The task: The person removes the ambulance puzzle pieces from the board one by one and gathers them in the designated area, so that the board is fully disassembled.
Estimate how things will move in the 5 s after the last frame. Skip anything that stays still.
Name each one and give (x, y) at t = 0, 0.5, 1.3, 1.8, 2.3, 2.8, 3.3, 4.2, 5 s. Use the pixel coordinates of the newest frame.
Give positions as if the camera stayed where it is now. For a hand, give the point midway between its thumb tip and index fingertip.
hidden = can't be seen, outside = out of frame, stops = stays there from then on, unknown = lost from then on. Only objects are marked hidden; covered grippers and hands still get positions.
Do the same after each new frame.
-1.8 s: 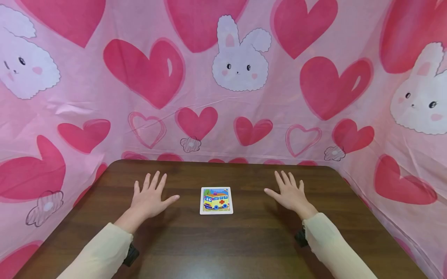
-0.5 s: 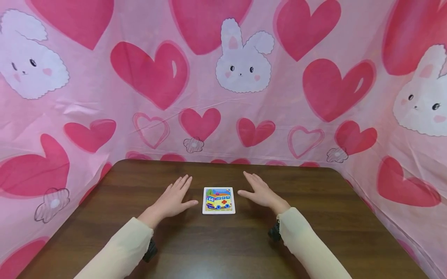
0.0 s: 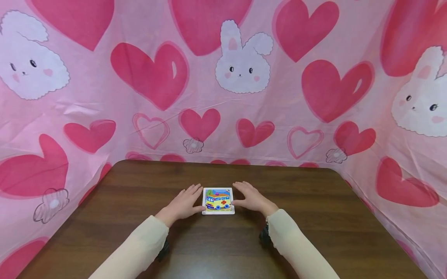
white square puzzle board: (218, 201) (219, 201) (220, 207) (222, 217) (222, 223) stops
green tree corner puzzle piece: (210, 193) (210, 193) (211, 200) (213, 208) (213, 214) stops
blue sky edge puzzle piece: (218, 193) (219, 192) (220, 199) (221, 208) (222, 213) stops
blue and orange corner puzzle piece: (226, 194) (226, 193) (228, 200) (230, 209) (232, 214) stops
ambulance windshield puzzle piece: (210, 200) (210, 200) (211, 207) (213, 216) (213, 222) stops
left hand: (203, 200) (205, 208) (207, 215) (208, 226) (207, 233) stops
right hand: (232, 195) (230, 205) (233, 213) (235, 224) unknown

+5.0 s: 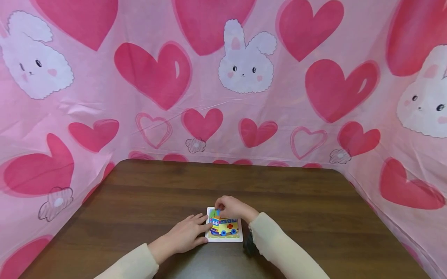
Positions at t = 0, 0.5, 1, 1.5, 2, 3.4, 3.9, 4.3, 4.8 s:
green tree corner puzzle piece: (214, 214) (215, 213) (215, 212) (217, 210) (233, 200) (259, 200) stops
right hand: (216, 217) (216, 213) (216, 212) (219, 208) (235, 198) (262, 199) (262, 200) (262, 200) (259, 194)

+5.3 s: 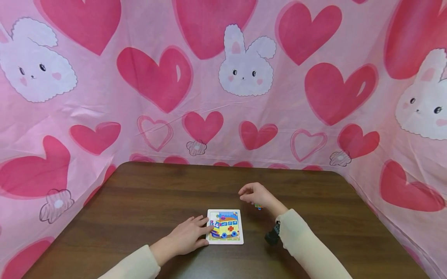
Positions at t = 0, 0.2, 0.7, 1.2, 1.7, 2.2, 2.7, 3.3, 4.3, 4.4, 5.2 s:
blue sky edge puzzle piece: (224, 215) (224, 215) (224, 215) (223, 216) (223, 215) (223, 214) (225, 214) (229, 209) (264, 198) (266, 199) (271, 203)
right hand: (240, 198) (234, 202) (223, 215) (220, 221) (220, 221) (221, 217) (224, 214) (231, 208) (267, 197) (269, 198) (274, 202)

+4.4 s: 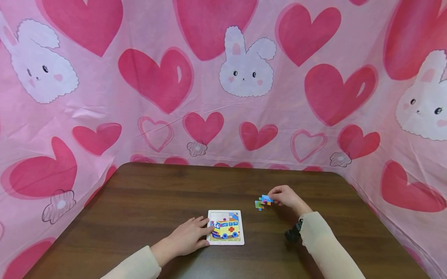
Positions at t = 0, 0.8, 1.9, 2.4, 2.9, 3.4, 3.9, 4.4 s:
right hand: (270, 199) (275, 203) (262, 194) (242, 203) (233, 219) (231, 224) stops

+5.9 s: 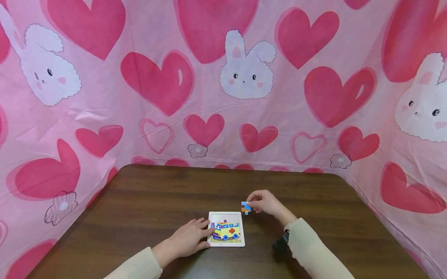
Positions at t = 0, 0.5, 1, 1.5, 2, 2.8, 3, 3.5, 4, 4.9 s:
blue and orange corner puzzle piece: (246, 207) (263, 198) (279, 201) (285, 207) stops
right hand: (247, 205) (266, 197) (282, 201) (287, 206) (288, 207) (284, 198) (274, 196) (245, 204) (222, 222) (219, 230)

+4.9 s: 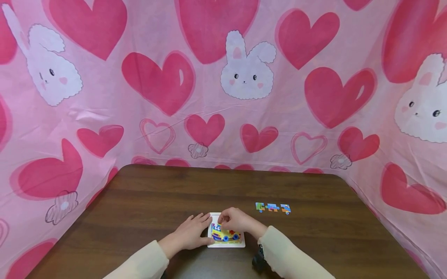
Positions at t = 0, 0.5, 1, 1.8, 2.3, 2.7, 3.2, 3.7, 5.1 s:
ambulance windshield puzzle piece: (217, 228) (217, 227) (217, 226) (224, 219) (244, 209) (256, 209) (263, 215) stops
right hand: (220, 230) (220, 228) (219, 227) (227, 218) (247, 208) (261, 208) (267, 214) (266, 216) (252, 208)

